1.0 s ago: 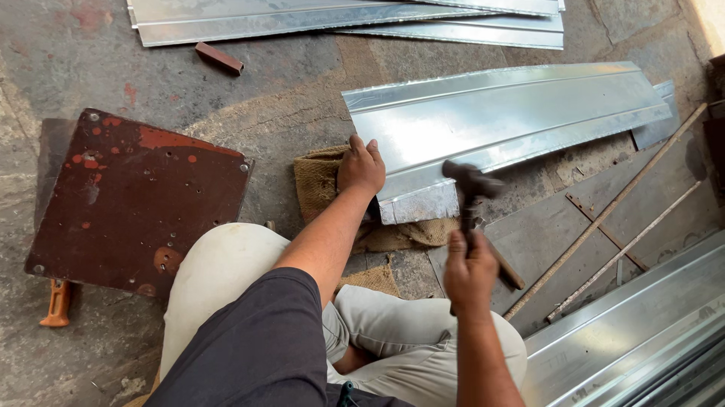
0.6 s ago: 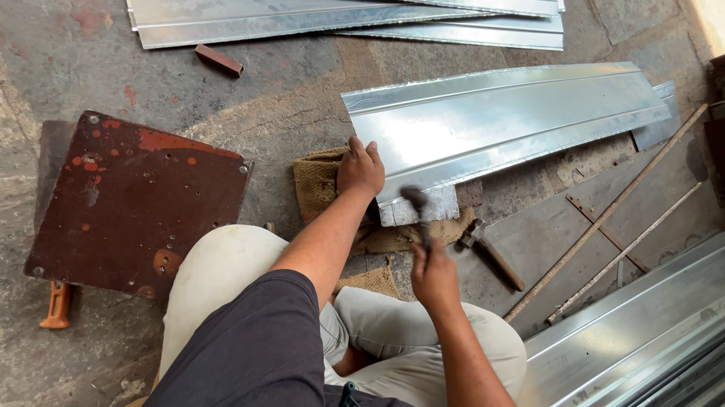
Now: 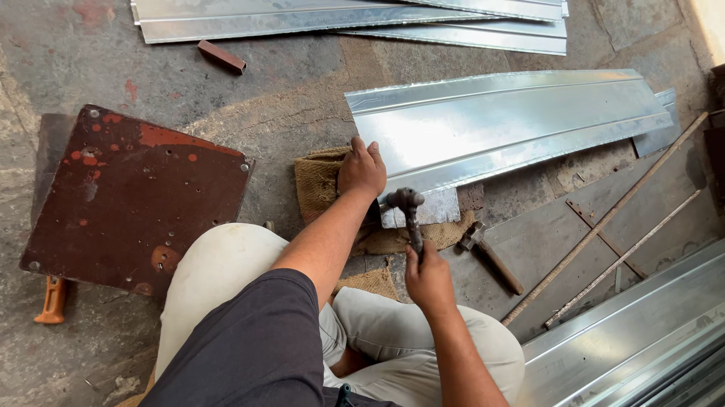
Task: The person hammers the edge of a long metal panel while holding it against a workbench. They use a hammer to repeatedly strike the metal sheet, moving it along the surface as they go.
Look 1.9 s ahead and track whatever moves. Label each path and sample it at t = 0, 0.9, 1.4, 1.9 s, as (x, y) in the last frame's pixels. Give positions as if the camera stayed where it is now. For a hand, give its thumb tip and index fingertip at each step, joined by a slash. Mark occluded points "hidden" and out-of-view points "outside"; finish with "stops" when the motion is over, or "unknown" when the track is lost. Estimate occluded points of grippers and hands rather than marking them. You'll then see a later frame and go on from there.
dark ball-peen hammer: (411, 224) (410, 227) (426, 264) (397, 279)
long shiny metal panel: (506, 121) (505, 123) (501, 125) (510, 137)
left hand: (374, 144)/(361, 145) (374, 144)/(362, 146) (378, 140)/(353, 130) (393, 143)/(374, 131)
right hand: (415, 245)/(421, 247) (410, 252)/(413, 245) (420, 264)/(413, 269) (390, 275)/(396, 265)

